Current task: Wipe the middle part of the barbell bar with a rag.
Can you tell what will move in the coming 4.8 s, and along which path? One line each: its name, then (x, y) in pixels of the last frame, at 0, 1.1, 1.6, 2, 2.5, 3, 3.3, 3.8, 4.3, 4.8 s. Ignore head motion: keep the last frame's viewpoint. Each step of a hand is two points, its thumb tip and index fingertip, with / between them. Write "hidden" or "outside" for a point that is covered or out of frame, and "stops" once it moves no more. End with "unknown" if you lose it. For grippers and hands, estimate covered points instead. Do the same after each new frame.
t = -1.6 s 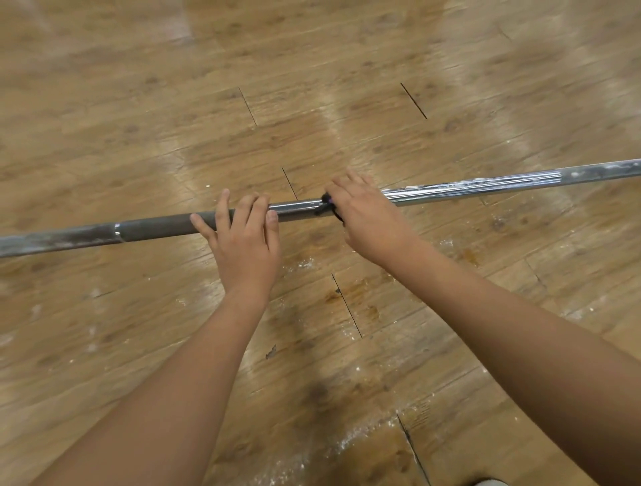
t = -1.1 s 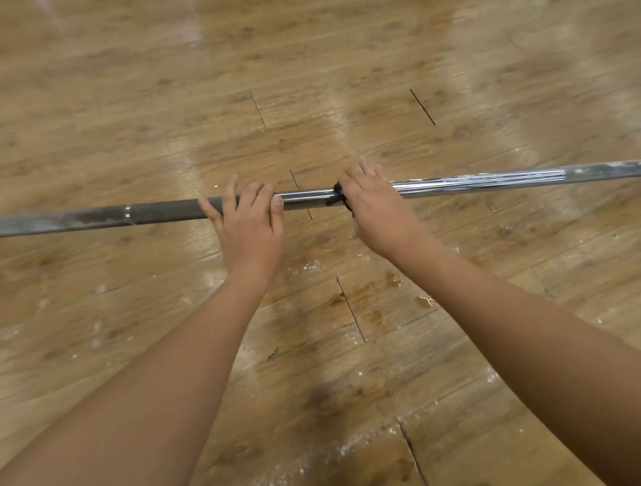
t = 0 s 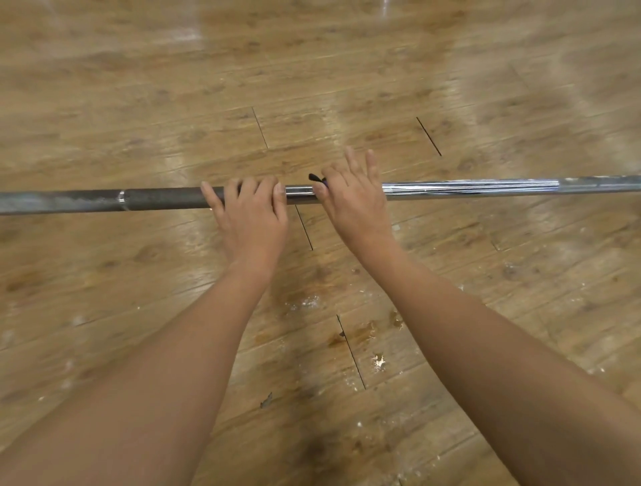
dark grey and purple rag: (330, 183) (368, 211) (371, 215) (368, 214) (348, 215) (353, 223) (359, 231) (361, 267) (378, 306) (380, 345)
steel barbell: (396, 190) (406, 213) (413, 218) (412, 218) (406, 218) (409, 225) (411, 236) (419, 267) (429, 308) (434, 346)
left hand: (274, 185)/(273, 190) (276, 211)/(276, 208) (276, 218)/(275, 214) (276, 219)/(276, 218) (277, 217)/(274, 215) (277, 226)/(275, 217) (279, 242)/(275, 222) (279, 282)/(275, 253) (292, 310)/(288, 303) (290, 355)/(286, 330)
right hand: (320, 180)/(331, 181) (368, 211)/(348, 202) (350, 218)/(354, 209) (349, 221)/(355, 201) (325, 228)/(334, 205) (338, 227)/(334, 218) (347, 238)/(347, 221) (340, 271)/(341, 252) (355, 312)/(357, 293) (352, 352)/(357, 331)

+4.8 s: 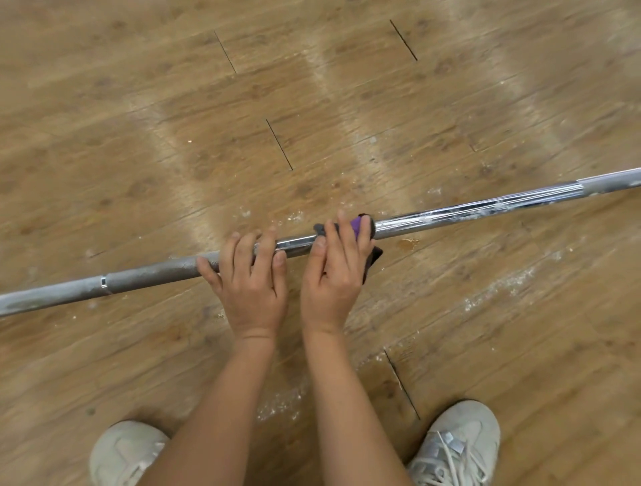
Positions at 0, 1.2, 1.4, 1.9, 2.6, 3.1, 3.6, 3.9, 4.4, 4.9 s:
dark grey and purple rag: (351, 230) (340, 198) (335, 186) (364, 159) (338, 143) (339, 137) (331, 141) (355, 134) (345, 127) (372, 105)
steel barbell: (399, 225) (390, 198) (386, 185) (388, 157) (379, 136) (397, 130) (402, 130) (408, 127) (397, 124) (396, 101)
left hand: (271, 246)/(267, 229) (268, 213)/(266, 203) (263, 200)/(263, 192) (282, 176)/(282, 172) (277, 150)/(280, 151) (295, 151)/(298, 133) (285, 171)/(293, 123) (301, 163)/(299, 128) (299, 142)/(297, 123) (295, 119)/(294, 100)
right hand: (326, 238)/(330, 222) (318, 204)/(318, 186) (328, 198)/(326, 177) (345, 161)/(341, 150) (333, 153)/(325, 131) (341, 143)/(332, 127) (338, 150)/(326, 127) (357, 140)/(349, 121) (335, 128)/(334, 120) (364, 104)/(361, 96)

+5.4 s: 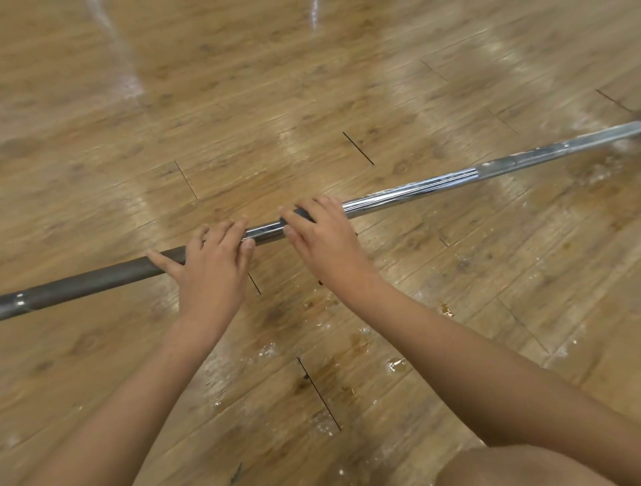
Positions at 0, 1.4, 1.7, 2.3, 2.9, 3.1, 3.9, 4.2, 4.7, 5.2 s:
dark grey and purple rag: (306, 217) (302, 208) (305, 212) (339, 253) (344, 274) (347, 294) (376, 323) (369, 349) (393, 364) (373, 389)
steel barbell: (343, 211) (331, 186) (338, 198) (354, 236) (363, 265) (368, 274) (387, 314) (395, 330) (404, 356) (407, 369)
left hand: (248, 237)/(244, 219) (244, 219)/(234, 198) (242, 233)/(235, 208) (269, 264)/(265, 246) (280, 325)/(272, 279) (286, 339)/(275, 292) (299, 403)/(283, 339) (302, 428)/(290, 364) (303, 466)/(301, 403) (302, 482)/(305, 419)
right hand: (293, 221)/(291, 210) (306, 202)/(287, 188) (313, 215)/(291, 203) (370, 262)/(321, 227) (367, 295)/(333, 250) (369, 299)/(333, 261) (405, 336)/(367, 291) (399, 359)/(358, 319) (430, 393)/(371, 347) (410, 410)/(351, 373)

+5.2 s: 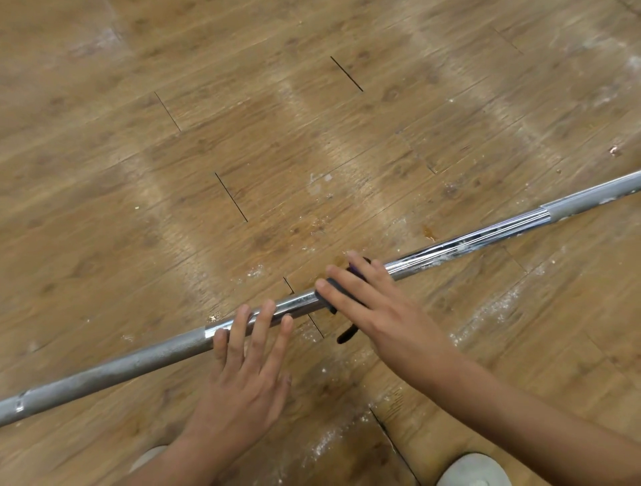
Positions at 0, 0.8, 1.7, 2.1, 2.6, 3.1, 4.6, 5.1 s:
dark grey and purple rag: (346, 288) (340, 260) (354, 199) (365, 180) (354, 172) (371, 181) (414, 219) (416, 247)
steel barbell: (381, 275) (372, 245) (352, 198) (347, 183) (349, 173) (347, 179) (367, 228) (377, 256)
left hand: (284, 369)/(284, 314) (285, 328)/(274, 272) (281, 273)/(265, 210) (308, 238)/(294, 181) (316, 235)/(295, 171) (318, 237)/(295, 177) (335, 292)/(322, 232) (351, 287)/(349, 240)
right hand: (380, 305)/(325, 274) (385, 266)/(329, 234) (398, 217)/(342, 179) (399, 199)/(353, 159) (378, 184)/(339, 140) (395, 187)/(362, 151) (441, 238)/(405, 192) (436, 277)/(408, 228)

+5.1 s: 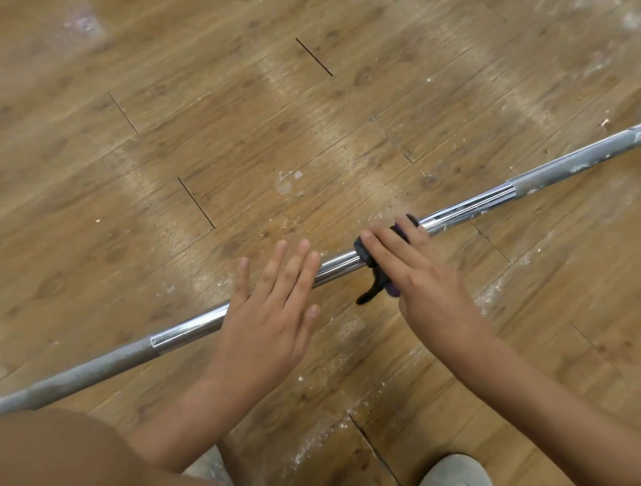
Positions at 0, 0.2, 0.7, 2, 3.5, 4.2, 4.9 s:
dark grey and purple rag: (383, 252) (401, 255) (396, 297) (405, 263) (363, 153) (349, 120) (339, 103)
steel barbell: (339, 266) (346, 277) (358, 311) (348, 278) (292, 169) (270, 129) (294, 122)
left hand: (311, 301)/(308, 250) (316, 323)/(312, 268) (321, 364)/(330, 314) (310, 328)/(314, 277) (288, 192)/(260, 153) (272, 155)/(263, 107) (293, 112)/(267, 98)
right hand: (406, 281)/(371, 233) (425, 277)/(392, 228) (419, 321)/(385, 274) (421, 271)/(400, 228) (383, 183)/(349, 126) (379, 144)/(324, 99) (377, 110)/(323, 83)

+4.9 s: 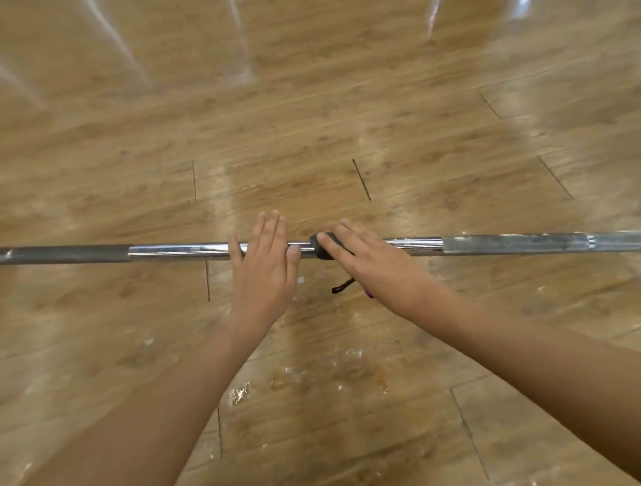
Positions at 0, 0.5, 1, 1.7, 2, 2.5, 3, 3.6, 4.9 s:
dark grey and purple rag: (337, 248) (314, 246) (365, 250) (334, 252) (338, 249) (390, 254) (395, 259) (434, 256) (404, 297)
steel barbell: (293, 250) (285, 248) (278, 248) (279, 248) (279, 246) (282, 249) (282, 258) (285, 266) (277, 293)
left hand: (291, 244)/(280, 220) (287, 240)/(280, 212) (286, 241)/(279, 213) (291, 255)/(288, 228) (290, 250)/(291, 227) (293, 260)/(289, 235) (333, 259)/(335, 239) (331, 270)/(335, 248) (344, 318)/(334, 278)
right hand: (373, 264)/(325, 229) (339, 263)/(319, 237) (391, 266)/(365, 224) (363, 273)/(337, 232) (356, 277)/(329, 230) (405, 284)/(379, 223) (408, 287)/(389, 230) (435, 285)/(428, 233) (418, 335)/(397, 280)

